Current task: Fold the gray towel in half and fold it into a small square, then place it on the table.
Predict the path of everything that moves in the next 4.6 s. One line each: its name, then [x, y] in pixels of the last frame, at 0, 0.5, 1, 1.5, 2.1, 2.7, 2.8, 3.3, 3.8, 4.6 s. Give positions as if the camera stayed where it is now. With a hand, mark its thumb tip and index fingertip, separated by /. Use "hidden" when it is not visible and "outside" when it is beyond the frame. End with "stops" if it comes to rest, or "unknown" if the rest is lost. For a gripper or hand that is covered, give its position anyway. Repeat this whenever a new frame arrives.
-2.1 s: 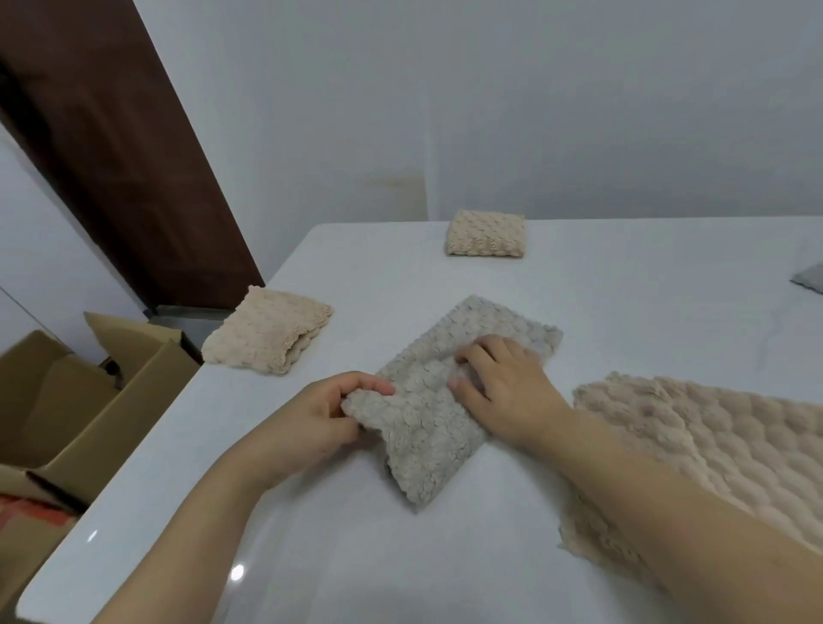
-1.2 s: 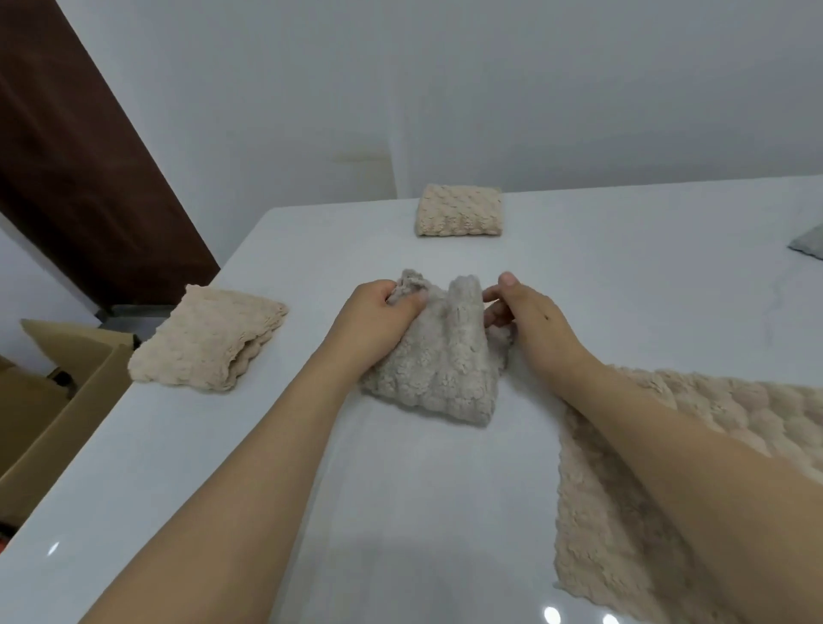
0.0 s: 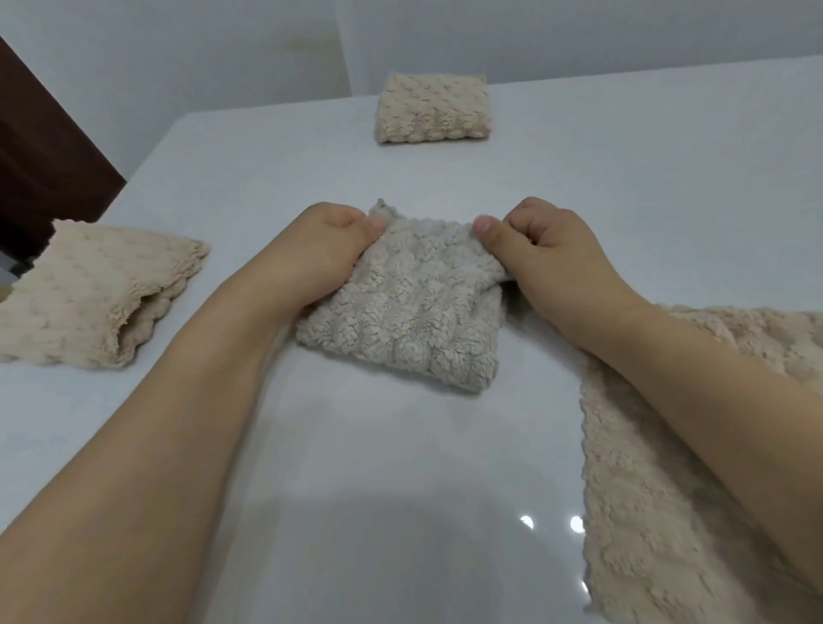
gray textured towel: [411, 299] [421, 298] [411, 271] [439, 289] [408, 299] [405, 292] [404, 296] [399, 294] [379, 255] [371, 266]
left hand: [393, 214]/[378, 256] [370, 216]/[347, 212] [489, 325]/[449, 339] [422, 271]/[384, 263] [373, 276]/[356, 273] [359, 250]/[354, 260] [355, 262]/[350, 262] [335, 265]/[343, 234] [458, 346]/[423, 328] [413, 331]/[413, 317]
right hand: [480, 213]/[507, 259] [476, 223]/[497, 234] [483, 215]/[495, 240] [503, 239]/[473, 231] [447, 252]/[413, 230] [439, 253]/[413, 225] [441, 253]/[413, 225] [441, 243]/[430, 233] [442, 243]/[428, 230] [442, 242]/[432, 224]

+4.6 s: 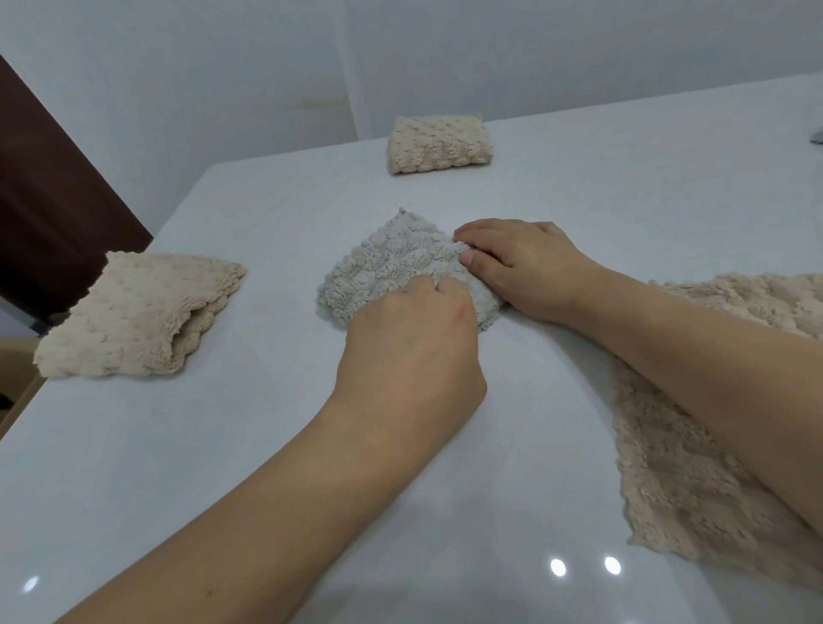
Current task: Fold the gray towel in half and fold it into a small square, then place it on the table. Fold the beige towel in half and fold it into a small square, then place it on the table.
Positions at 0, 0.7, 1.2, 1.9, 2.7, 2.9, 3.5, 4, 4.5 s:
gray textured towel: [401, 268] [407, 253] [433, 296] [436, 312] [470, 540] [473, 583] outside stops
beige textured towel: [730, 425] [730, 425] [730, 425] [730, 425] [730, 425] [730, 425] [730, 425] outside outside
left hand: [447, 317]/[448, 300] [472, 340]/[448, 311] [384, 256]/[362, 294] [379, 270]/[381, 280] [378, 590]/[363, 515] outside/[354, 585] [389, 567]/[342, 534] [724, 400]/[656, 418] [693, 306]/[711, 311]
right hand: [462, 246]/[451, 234] [462, 247]/[465, 234] [461, 246]/[476, 248] [465, 253]/[468, 262] [485, 442]/[482, 429] [492, 482]/[494, 464] [531, 449]/[523, 437] [718, 294]/[702, 254] outside/[818, 236]

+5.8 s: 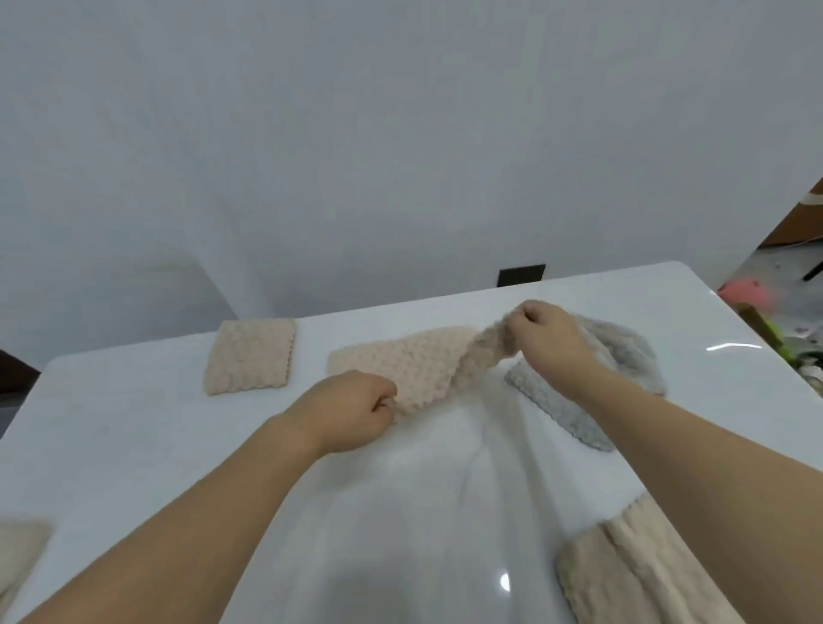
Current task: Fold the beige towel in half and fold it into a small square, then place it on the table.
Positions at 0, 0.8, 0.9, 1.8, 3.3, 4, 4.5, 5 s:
beige textured towel: [418, 363] [428, 415] [427, 418] [426, 423] [414, 426] [417, 434] [415, 429] [420, 435]
left hand: [384, 404]/[371, 416] [375, 393]/[369, 389] [379, 403]/[371, 393] [369, 403]/[365, 406] [365, 428]/[353, 434] [372, 457]/[382, 442] [393, 383]/[390, 395] [416, 365]/[409, 379]
right hand: [518, 318]/[521, 338] [491, 347]/[488, 347] [486, 351]/[485, 350] [480, 356]/[479, 354] [421, 423]/[409, 386] [456, 386]/[446, 364] [463, 383]/[454, 381] [454, 385]/[457, 386]

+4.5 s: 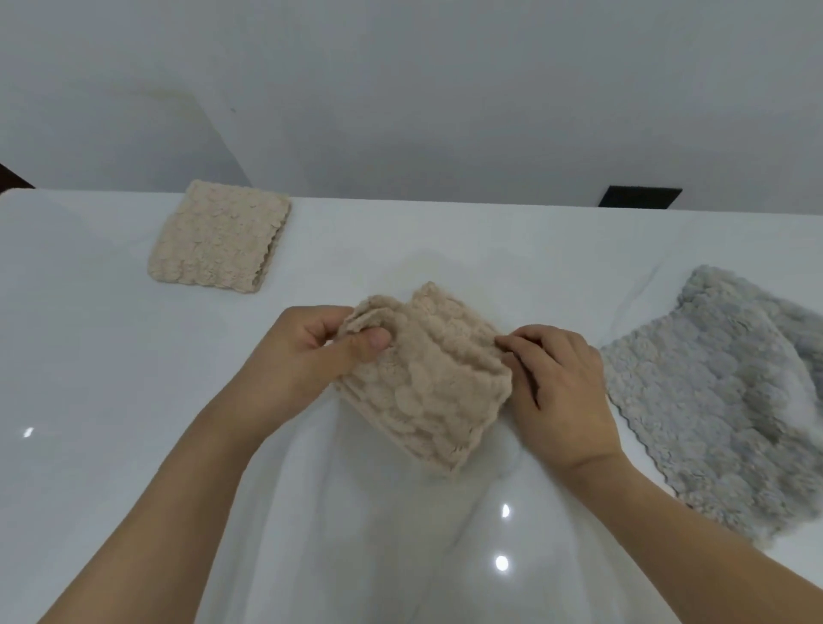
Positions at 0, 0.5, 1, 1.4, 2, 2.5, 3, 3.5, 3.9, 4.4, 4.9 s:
beige textured towel: [431, 380] [443, 376] [453, 377] [460, 375] [453, 373] [444, 373] [435, 378] [420, 366] [407, 355] stops
left hand: [386, 336]/[383, 350] [443, 307]/[428, 326] [422, 298]/[417, 321] [431, 294]/[413, 316] [409, 337]/[402, 343] [410, 338]/[397, 348] [396, 370]/[387, 350] [359, 340]/[350, 345] [423, 414]/[406, 404] [420, 414]/[407, 399] [404, 441]/[405, 404]
right hand: [514, 355]/[500, 343] [498, 356]/[503, 354] [505, 352]/[517, 364] [523, 344]/[531, 361] [491, 351]/[508, 361] [454, 310]/[477, 316] [459, 307]/[471, 321] [448, 314]/[467, 328] [456, 312]/[472, 333] [459, 312]/[473, 328] [458, 312]/[474, 327]

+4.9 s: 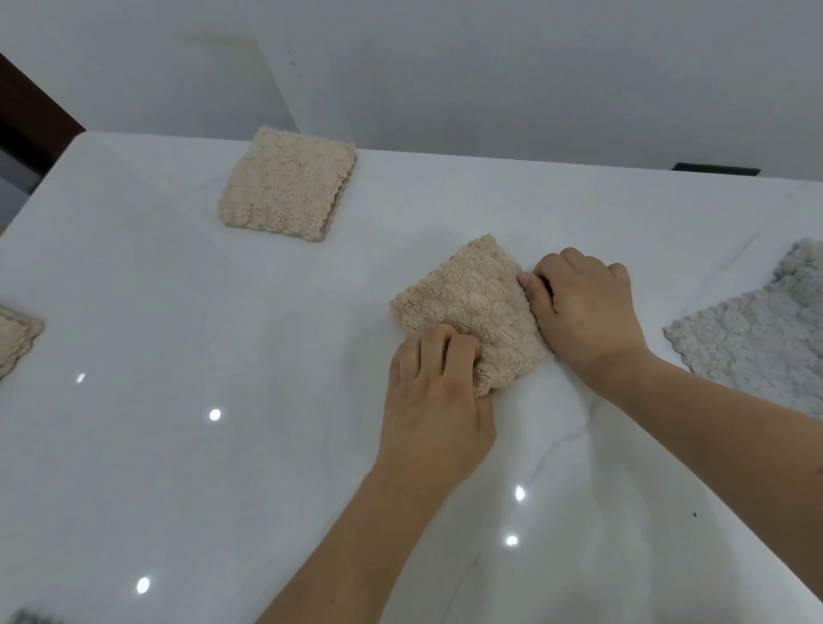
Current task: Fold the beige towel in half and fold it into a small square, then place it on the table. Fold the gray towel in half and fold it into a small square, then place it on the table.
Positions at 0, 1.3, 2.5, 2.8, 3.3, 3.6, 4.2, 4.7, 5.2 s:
beige textured towel: [473, 315] [486, 328] [694, 221] [729, 236] [760, 225] stops
gray textured towel: [765, 335] [765, 335] [765, 335] [765, 335] [765, 335] [765, 335] outside [773, 259] [701, 532]
left hand: [470, 396]/[470, 361] [441, 285]/[419, 282] [671, 219]/[658, 223] [731, 223]/[698, 195] [784, 242]/[725, 220] [769, 244]/[723, 212] outside [618, 217]/[701, 166] [565, 590]/[561, 592]
right hand: [530, 272]/[542, 290] [536, 263]/[545, 294] [747, 172]/[736, 163] [786, 170]/[773, 141] outside outside outside outside outside/[761, 457]

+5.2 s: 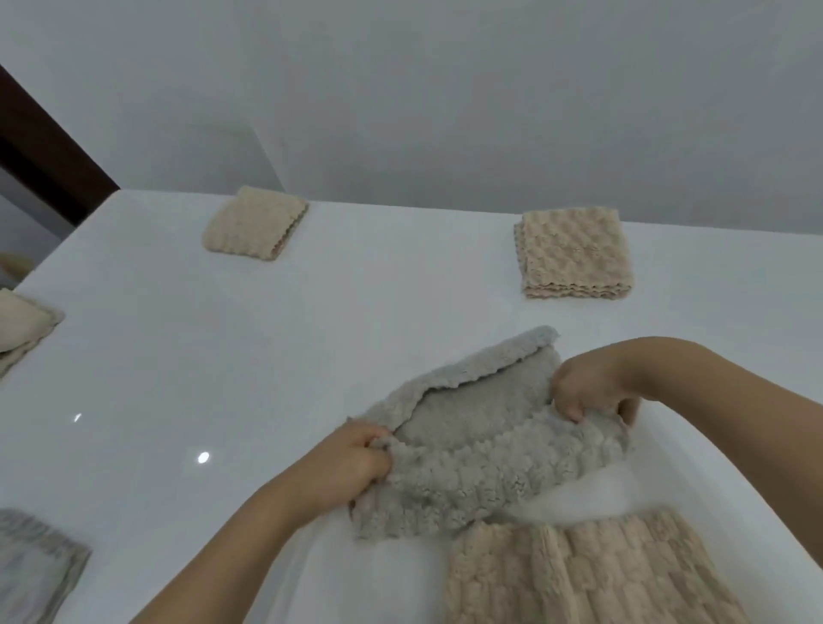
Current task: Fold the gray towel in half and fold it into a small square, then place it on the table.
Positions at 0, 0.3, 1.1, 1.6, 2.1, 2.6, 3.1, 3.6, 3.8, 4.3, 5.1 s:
gray textured towel: [482, 437] [451, 405] [441, 402] [382, 363] [397, 360] [395, 361] [388, 369] [374, 383] [384, 370] [399, 350] [426, 346]
left hand: [382, 472]/[372, 466] [339, 398]/[330, 407] [356, 363]/[359, 356] [300, 336]/[298, 326] [382, 371]/[363, 326] [375, 359]/[354, 318] [323, 351]/[313, 344] [318, 349]/[329, 349] [293, 373]/[327, 350] [352, 326]/[353, 324] [399, 282]/[396, 305]
right hand: [582, 417]/[563, 408] [518, 335]/[515, 338] [503, 310]/[499, 314] [440, 303]/[440, 262] [401, 340]/[405, 302] [406, 337]/[406, 303] [439, 324]/[449, 329] [438, 336]/[436, 327] [443, 337]/[433, 325] [446, 317]/[437, 318] [471, 334]/[455, 308]

